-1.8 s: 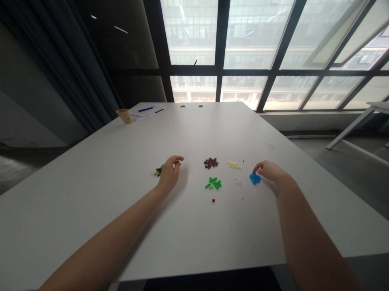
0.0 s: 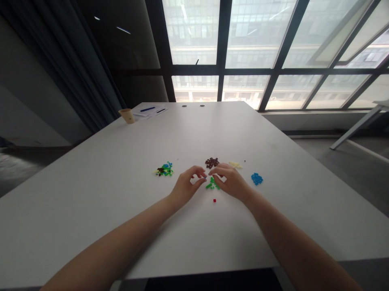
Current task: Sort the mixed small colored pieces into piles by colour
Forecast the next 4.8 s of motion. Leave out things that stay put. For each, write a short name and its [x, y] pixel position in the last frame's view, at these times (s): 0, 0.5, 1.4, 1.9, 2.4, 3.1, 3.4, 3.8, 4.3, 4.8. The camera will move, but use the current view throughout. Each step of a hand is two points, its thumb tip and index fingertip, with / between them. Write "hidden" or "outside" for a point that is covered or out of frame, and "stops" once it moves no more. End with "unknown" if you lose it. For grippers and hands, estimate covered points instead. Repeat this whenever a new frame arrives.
small blue piece: [204, 176] [207, 176] [207, 176] [206, 180] [252, 167] [252, 174] hidden hidden hidden hidden
small blue piece: hidden hidden hidden hidden hidden hidden hidden [169, 166] [198, 172] [207, 179]
left hand: [207, 179]/[205, 174] [207, 178]/[204, 171] [209, 180]/[206, 174] [208, 180]/[205, 173] [206, 179]/[203, 173] [168, 155]/[171, 153] [166, 164]/[170, 163] [172, 165]/[173, 167] [198, 169]/[197, 170] [207, 177]/[207, 175]
right hand: [216, 176]/[209, 178] [213, 177]/[208, 178] [212, 178]/[207, 178] [209, 181]/[206, 182] [252, 167]/[251, 168] [258, 173]/[252, 175] [254, 166]/[247, 167] [250, 166]/[243, 167] [232, 169]/[224, 169] [223, 172]/[215, 172]

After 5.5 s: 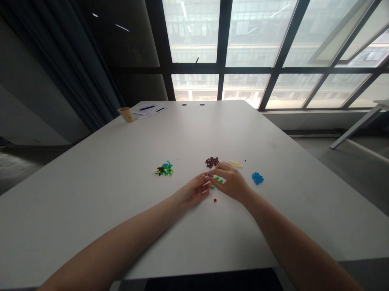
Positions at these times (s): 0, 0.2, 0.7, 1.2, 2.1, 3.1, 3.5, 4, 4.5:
small blue piece: [210, 176] [236, 160] [260, 174] hidden hidden hidden hidden hidden hidden
small blue piece: hidden hidden hidden hidden [173, 161] [206, 179] [237, 162] [253, 172] hidden
left hand: [206, 176]/[207, 175] [195, 168]/[195, 165] [182, 159]/[181, 159] [162, 157]/[162, 157] [175, 164]/[176, 163] [205, 179]/[206, 180] [202, 178]/[204, 179] [203, 181]/[203, 181] [165, 159]/[169, 157]
right hand: [212, 177]/[208, 176] [238, 162]/[235, 161] [261, 176]/[259, 174] unknown

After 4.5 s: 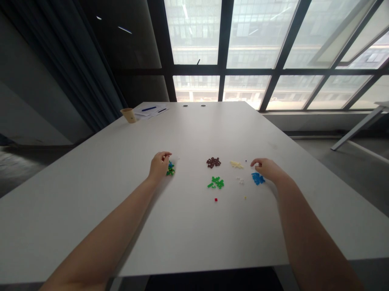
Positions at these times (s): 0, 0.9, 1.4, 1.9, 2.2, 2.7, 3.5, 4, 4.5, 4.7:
small blue piece: hidden [184, 158] [213, 181] [213, 180] [242, 167] [260, 173] [260, 173] hidden hidden hidden
left hand: [169, 157]/[173, 155] [185, 158]/[185, 159] [215, 181]/[215, 180] [215, 182]/[217, 180] [207, 173]/[206, 171] [198, 167]/[195, 165] [173, 155]/[170, 152] [169, 154]/[167, 151] [170, 162]/[171, 163] [169, 163]/[171, 164]
right hand: [258, 170]/[251, 168] [247, 164]/[244, 165] [230, 167]/[226, 167] [216, 181]/[212, 181] [243, 169]/[241, 168] [262, 173]/[260, 172] [261, 174]/[261, 175] [262, 171]/[262, 174] [262, 172]/[263, 177] [261, 167]/[261, 172]

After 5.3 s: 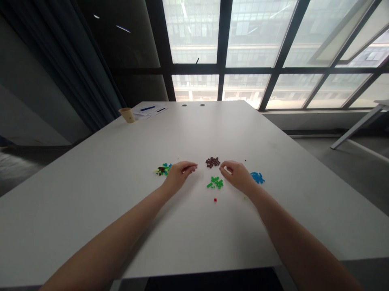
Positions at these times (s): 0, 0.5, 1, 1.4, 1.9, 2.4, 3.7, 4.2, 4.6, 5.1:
small green piece: [196, 167] [206, 177] [207, 176] [222, 176] [222, 180] hidden hidden hidden hidden hidden
small green piece: hidden hidden hidden hidden hidden [170, 167] [205, 174] [207, 176] [208, 175] [224, 181]
left hand: [195, 167]/[196, 167] [206, 178]/[203, 176] [205, 177]/[206, 177] [192, 167]/[193, 165] [174, 160]/[176, 159] [170, 166]/[172, 165] [206, 178]/[207, 172] [207, 177]/[205, 177] [206, 177]/[205, 176] [199, 173]/[198, 173]
right hand: [222, 169]/[221, 172] [209, 177]/[208, 179] [210, 177]/[208, 178] [223, 175]/[222, 177] [226, 179]/[221, 180] [228, 176]/[221, 177] [215, 177]/[209, 176] [211, 179]/[207, 177] [211, 177]/[208, 177] [226, 181]/[224, 181]

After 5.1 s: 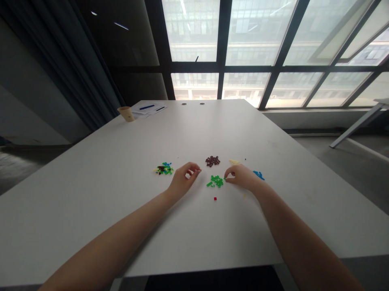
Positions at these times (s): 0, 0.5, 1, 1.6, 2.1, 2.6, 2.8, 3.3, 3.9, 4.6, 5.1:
small blue piece: hidden hidden hidden [193, 162] [210, 173] [210, 176] [211, 175] [251, 173] [247, 172] [249, 173] hidden
left hand: [200, 171]/[199, 170] [176, 154]/[175, 153] [171, 163]/[171, 164] [193, 163]/[194, 163] [210, 177]/[211, 171] [211, 178]/[208, 169] [210, 178]/[207, 168] [210, 179]/[208, 168] [208, 177]/[206, 167] [207, 176]/[205, 167] [167, 155]/[168, 153]
right hand: [227, 179]/[225, 179] [226, 182]/[225, 182] [224, 177]/[224, 179] [222, 174]/[222, 177] [220, 175]/[220, 178] [214, 178]/[209, 178] [216, 176]/[213, 177] [254, 175]/[251, 174] [251, 170]/[250, 171] stops

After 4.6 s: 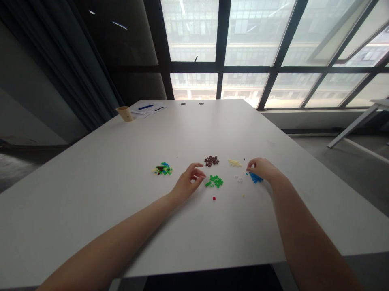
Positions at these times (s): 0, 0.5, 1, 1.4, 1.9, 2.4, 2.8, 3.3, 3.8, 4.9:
small blue piece: hidden hidden [167, 164] [167, 163] [202, 171] [207, 174] [213, 171] [248, 176] [249, 176] hidden
left hand: [204, 176]/[203, 167] [165, 155]/[166, 153] [164, 163]/[168, 163] [168, 163]/[170, 164] [201, 174]/[199, 163] [205, 177]/[205, 166] [207, 178]/[202, 162] [205, 180]/[202, 162] [193, 167]/[190, 153] [164, 165]/[166, 165]
right hand: [248, 170]/[248, 171] [249, 169]/[248, 170] [244, 164]/[243, 166] [243, 163]/[242, 166] [216, 174]/[212, 172] [211, 176]/[209, 178] [217, 173]/[214, 174] [251, 178]/[248, 177] [251, 176]/[249, 176] [247, 170]/[249, 171]

